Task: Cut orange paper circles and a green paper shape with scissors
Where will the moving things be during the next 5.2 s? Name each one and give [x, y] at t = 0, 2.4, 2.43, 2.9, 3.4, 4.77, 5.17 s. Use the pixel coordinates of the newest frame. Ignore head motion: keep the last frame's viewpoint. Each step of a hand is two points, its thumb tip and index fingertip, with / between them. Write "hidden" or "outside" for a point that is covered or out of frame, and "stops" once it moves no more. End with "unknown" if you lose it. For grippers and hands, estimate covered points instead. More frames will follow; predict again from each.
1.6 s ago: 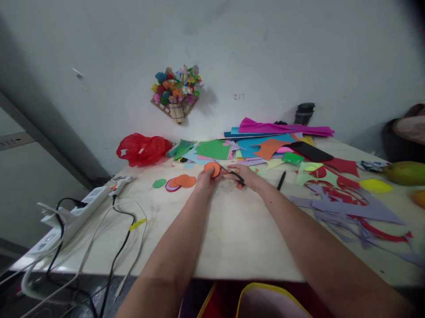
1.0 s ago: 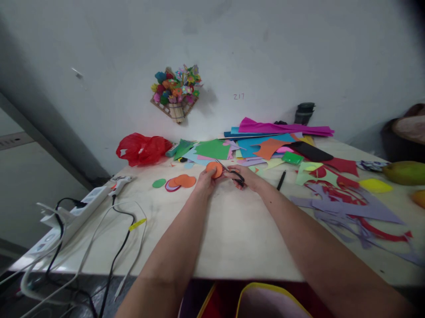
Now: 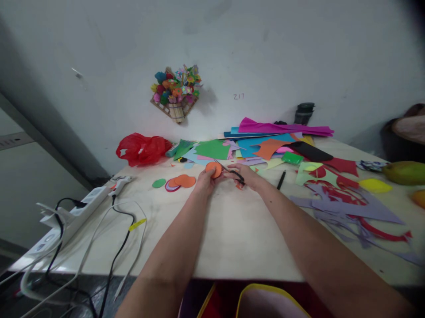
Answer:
black-handled scissors: [232, 174] hidden hidden [225, 171] [235, 165] [234, 169] [230, 170]
orange paper circle: [214, 170] [189, 181] stops
left hand: [217, 166]/[217, 165] [215, 174]/[214, 173] [215, 174]/[215, 174] [213, 174]/[208, 173] [214, 175]/[210, 174] [222, 168]/[220, 172] [222, 165]/[217, 169]

